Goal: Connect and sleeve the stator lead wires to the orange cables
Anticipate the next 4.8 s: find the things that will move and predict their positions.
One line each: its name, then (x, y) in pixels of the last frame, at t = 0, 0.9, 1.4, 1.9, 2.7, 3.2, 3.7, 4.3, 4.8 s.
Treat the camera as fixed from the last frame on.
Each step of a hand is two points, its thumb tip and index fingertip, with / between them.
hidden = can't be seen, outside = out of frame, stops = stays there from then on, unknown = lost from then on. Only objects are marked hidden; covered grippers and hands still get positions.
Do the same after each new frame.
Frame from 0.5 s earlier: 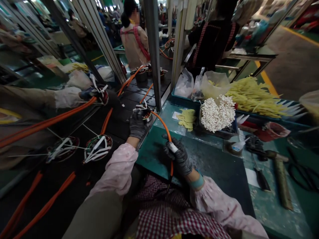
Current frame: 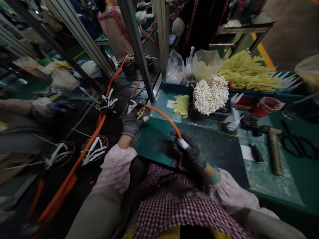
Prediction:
stator with white sleeves and orange cable: (136, 112) (170, 142) (173, 144) (171, 143) (172, 142) (171, 140) stops
curved green plastic piece: hidden hidden hidden hidden (193, 138) (189, 137) (192, 135) (195, 130) (193, 133)
curved yellow insulation piece: hidden hidden hidden hidden hidden hidden hidden (212, 54) (196, 137)
left hand: (147, 118)/(143, 110) (164, 152)/(168, 155) (182, 140)/(188, 136) (181, 139)/(188, 132) (179, 135)/(178, 133) (197, 52)/(198, 45) (207, 67)/(204, 64) (194, 59)/(203, 56) (188, 142)/(188, 142)
right hand: (178, 138)/(172, 136) (177, 150)/(174, 150) (201, 146)/(198, 139) (193, 165)/(189, 164) (197, 134)/(190, 134) (193, 135)/(186, 132) (200, 133)/(184, 131) (198, 129)/(189, 130) (198, 131)/(190, 132)

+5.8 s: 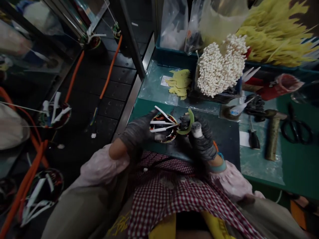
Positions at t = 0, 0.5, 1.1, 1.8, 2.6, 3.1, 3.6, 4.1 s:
stator with white sleeves and orange cable: (163, 128) (162, 129) (162, 134) (162, 133) (173, 137) (180, 134) (181, 134) (168, 126)
curved yellow insulation piece: (190, 122) (170, 120) (170, 123) (170, 122) (173, 126) hidden hidden hidden
left hand: (162, 134)/(158, 112) (164, 128)/(158, 118) (166, 137)/(158, 122) (158, 144)/(155, 119) (175, 152)/(168, 124) (174, 143)/(178, 121) (173, 143)/(180, 121) (169, 135)/(166, 111)
right hand: (195, 122)/(180, 120) (155, 142)/(151, 138) (158, 146)/(154, 142) (163, 146)/(155, 141) (171, 144)/(175, 127) (181, 145)/(179, 138) (178, 139)/(184, 119) (174, 133)/(169, 132)

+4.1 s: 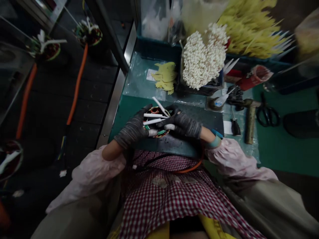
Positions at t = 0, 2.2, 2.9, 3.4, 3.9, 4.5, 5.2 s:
left hand: (159, 130)/(155, 107) (163, 134)/(161, 130) (164, 134)/(162, 129) (162, 133)/(162, 130) (163, 133)/(163, 131) (163, 133)/(164, 130) (145, 132)/(149, 132)

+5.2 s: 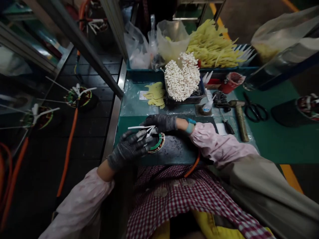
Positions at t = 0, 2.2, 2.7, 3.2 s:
stator with white sleeves and orange cable: (154, 140) (154, 133) (152, 135) (150, 135)
curved green plastic piece: (158, 143) (160, 132) (158, 137) (156, 142)
left hand: (145, 148)/(149, 147) (158, 148)/(152, 143) stops
right hand: (151, 133)/(144, 127) (169, 163)/(167, 165) (150, 136)/(154, 138) (148, 139)/(156, 139)

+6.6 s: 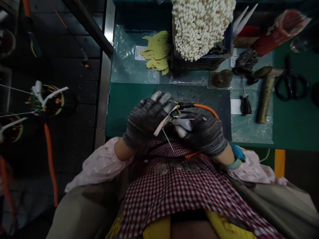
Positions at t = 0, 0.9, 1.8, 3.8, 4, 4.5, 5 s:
stator with white sleeves and orange cable: (167, 118) (177, 110) (172, 109) (30, 133) (30, 133) hidden hidden
small white glue bottle: (183, 123) (196, 112) hidden (225, 76) (221, 76) (235, 71) (283, 82)
left hand: (166, 117)/(174, 104) (185, 96)/(185, 99) (173, 116)/(178, 95) unknown
right hand: (176, 126)/(174, 122) (184, 113)/(189, 108) unknown

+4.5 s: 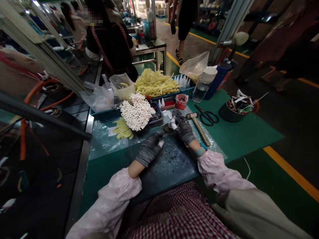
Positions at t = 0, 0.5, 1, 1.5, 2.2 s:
small white glue bottle: (172, 123) (194, 123) (182, 124) (172, 130) (168, 133)
dark crumpled rag: (176, 114) (174, 113) (172, 113) (161, 124) (162, 124)
left hand: (161, 140)/(164, 133) (186, 108)/(181, 108) (174, 116)/(172, 111) (165, 126)/(161, 119) (164, 125)/(157, 124)
right hand: (172, 123)/(171, 120) (192, 121)/(191, 117) (181, 125)/(180, 119) (170, 131)/(168, 125) (166, 135)/(163, 126)

